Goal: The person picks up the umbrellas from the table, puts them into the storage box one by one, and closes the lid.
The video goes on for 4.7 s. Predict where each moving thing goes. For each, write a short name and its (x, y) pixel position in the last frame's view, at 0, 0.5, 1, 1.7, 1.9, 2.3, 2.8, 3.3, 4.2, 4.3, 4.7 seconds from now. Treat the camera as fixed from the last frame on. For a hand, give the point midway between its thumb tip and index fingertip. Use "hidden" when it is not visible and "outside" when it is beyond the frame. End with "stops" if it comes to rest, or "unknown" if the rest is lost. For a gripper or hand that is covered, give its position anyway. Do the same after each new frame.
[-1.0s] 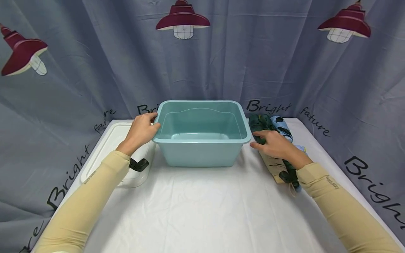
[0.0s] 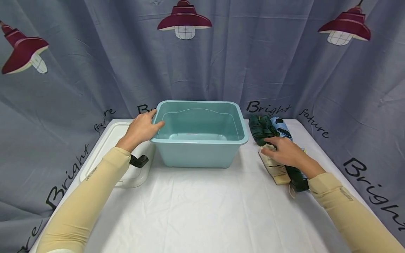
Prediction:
cream folded umbrella: (274, 166) (274, 166) (274, 166) (274, 166) (274, 166) (270, 167) (269, 167) (269, 167) (265, 141) (264, 137) (252, 120)
right hand: (268, 145) (272, 149) (270, 155) (268, 155) (268, 154) (268, 153) (266, 153) (266, 154) (263, 127) (262, 122) (249, 104)

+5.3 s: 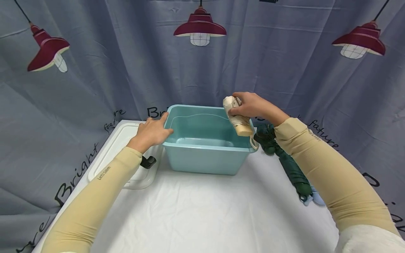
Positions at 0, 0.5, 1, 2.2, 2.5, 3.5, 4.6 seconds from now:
cream folded umbrella: (237, 117) (221, 115) (209, 119) (187, 131) (186, 135) (178, 139) (176, 141)
right hand: (235, 103) (220, 103) (206, 111) (188, 129) (185, 132) (182, 137) (188, 140)

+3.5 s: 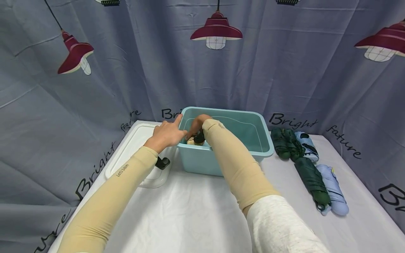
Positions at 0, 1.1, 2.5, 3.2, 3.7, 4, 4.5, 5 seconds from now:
right hand: (195, 139) (201, 141) (203, 132) (210, 134) (220, 136) (230, 136) (245, 138) (261, 141)

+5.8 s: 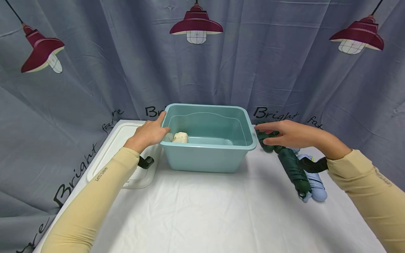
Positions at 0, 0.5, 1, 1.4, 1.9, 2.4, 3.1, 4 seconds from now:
right hand: (263, 136) (272, 141) (277, 148) (280, 154) (288, 158) (292, 158) (295, 160) (293, 162)

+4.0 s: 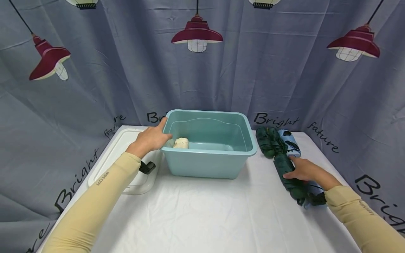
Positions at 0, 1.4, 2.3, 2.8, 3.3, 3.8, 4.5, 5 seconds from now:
dark green folded umbrella: (290, 177) (286, 168) (274, 140) (266, 132) (254, 126) (240, 123) (222, 126) (212, 131)
right hand: (293, 167) (285, 156) (274, 127) (265, 119) (253, 115) (239, 113) (219, 119) (210, 125)

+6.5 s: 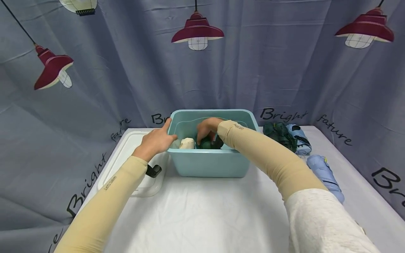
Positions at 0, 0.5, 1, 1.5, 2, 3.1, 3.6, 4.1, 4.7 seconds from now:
right hand: (205, 143) (203, 144) (200, 148) (197, 145) (197, 139) (212, 132) (230, 131) (254, 133) (277, 133)

